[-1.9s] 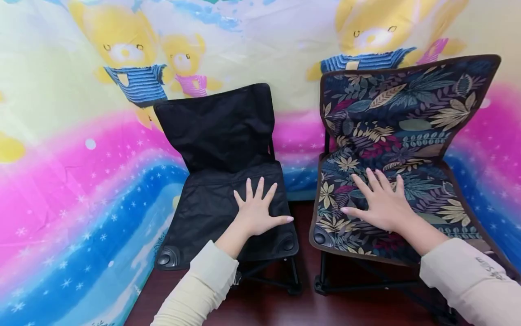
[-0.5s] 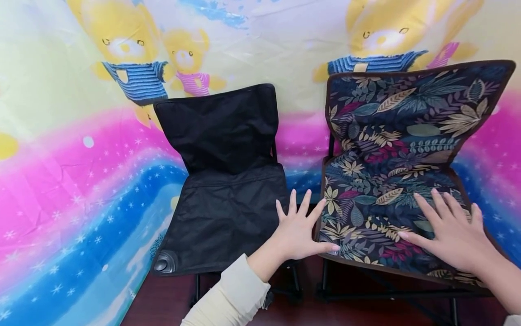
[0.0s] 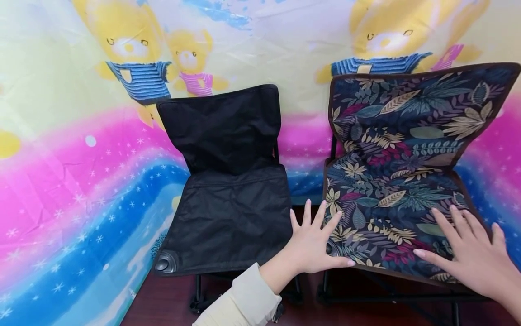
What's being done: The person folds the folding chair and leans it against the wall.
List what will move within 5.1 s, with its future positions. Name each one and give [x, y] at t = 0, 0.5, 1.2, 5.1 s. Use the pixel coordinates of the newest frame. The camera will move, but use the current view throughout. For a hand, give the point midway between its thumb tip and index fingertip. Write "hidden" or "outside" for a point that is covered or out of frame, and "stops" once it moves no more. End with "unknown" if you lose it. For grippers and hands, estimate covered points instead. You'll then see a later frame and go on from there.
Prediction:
left hand: [351, 235] [361, 243] [369, 258] [335, 240]
right hand: [432, 230] [445, 245] [464, 259] unknown

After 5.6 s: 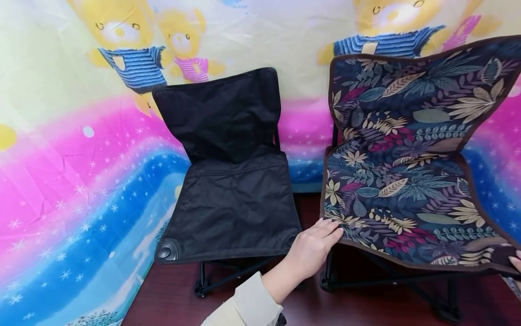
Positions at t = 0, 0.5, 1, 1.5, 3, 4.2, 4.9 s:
leaf-patterned folding chair: [404, 166] [404, 166] [401, 167] [401, 167] [392, 168] [388, 171] [386, 173]
left hand: [342, 234] [343, 232] [344, 227] [347, 225] [354, 220] [359, 217] [362, 218]
right hand: [517, 267] [516, 260] [509, 254] [507, 247] [484, 230] [465, 222] [460, 222]

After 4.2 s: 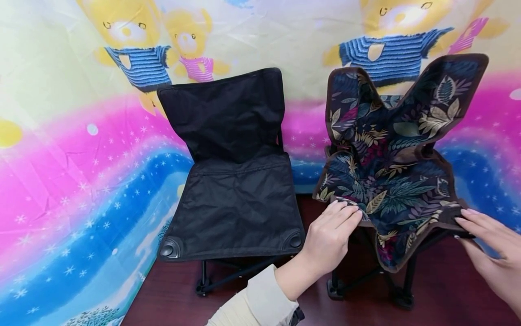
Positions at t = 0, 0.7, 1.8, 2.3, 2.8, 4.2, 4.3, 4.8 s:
leaf-patterned folding chair: [388, 172] [386, 174] [384, 175] [381, 174] [379, 174] [375, 174] stops
right hand: [462, 223] [457, 223] [445, 222] [437, 219] [431, 217] [417, 215] [417, 215] unknown

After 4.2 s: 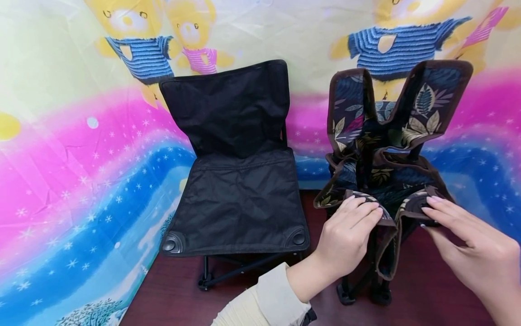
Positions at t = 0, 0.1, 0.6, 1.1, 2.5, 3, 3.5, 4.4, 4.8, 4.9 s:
left hand: [382, 214] [383, 213] [386, 214] [385, 213] [388, 218] [381, 222] [364, 227] [355, 245] [351, 253] [351, 254]

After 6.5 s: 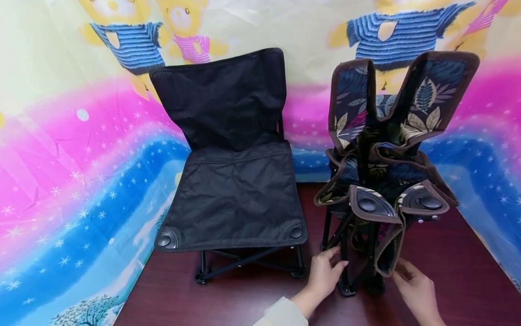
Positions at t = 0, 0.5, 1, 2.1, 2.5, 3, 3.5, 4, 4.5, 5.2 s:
leaf-patterned folding chair: [384, 167] [384, 167] [384, 167] [377, 159] [374, 156] [372, 152] [369, 148] [369, 148] [365, 145] [364, 142]
left hand: [348, 255] [349, 251] [350, 251] [346, 240] [344, 236] [342, 230] [340, 223] [339, 222] [340, 218] [341, 213]
right hand: [396, 264] [394, 259] [393, 260] [387, 247] [384, 241] [380, 235] [378, 230] [379, 230] [377, 225] [376, 217]

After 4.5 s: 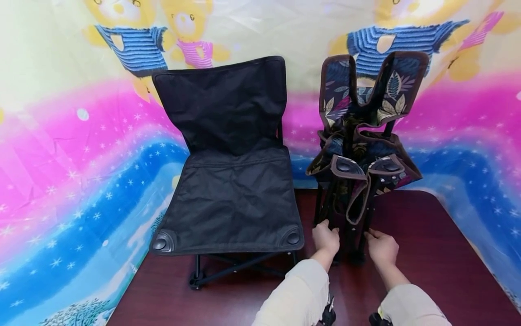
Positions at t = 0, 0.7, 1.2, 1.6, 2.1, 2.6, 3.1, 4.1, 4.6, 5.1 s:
left hand: [337, 224] [337, 219] [338, 217] [338, 217] [337, 216] [338, 219] [345, 222] [344, 239] [338, 248] [312, 248]
right hand: [373, 232] [372, 224] [372, 222] [371, 225] [372, 224] [373, 221] [372, 222] [363, 228] [356, 228] [344, 233]

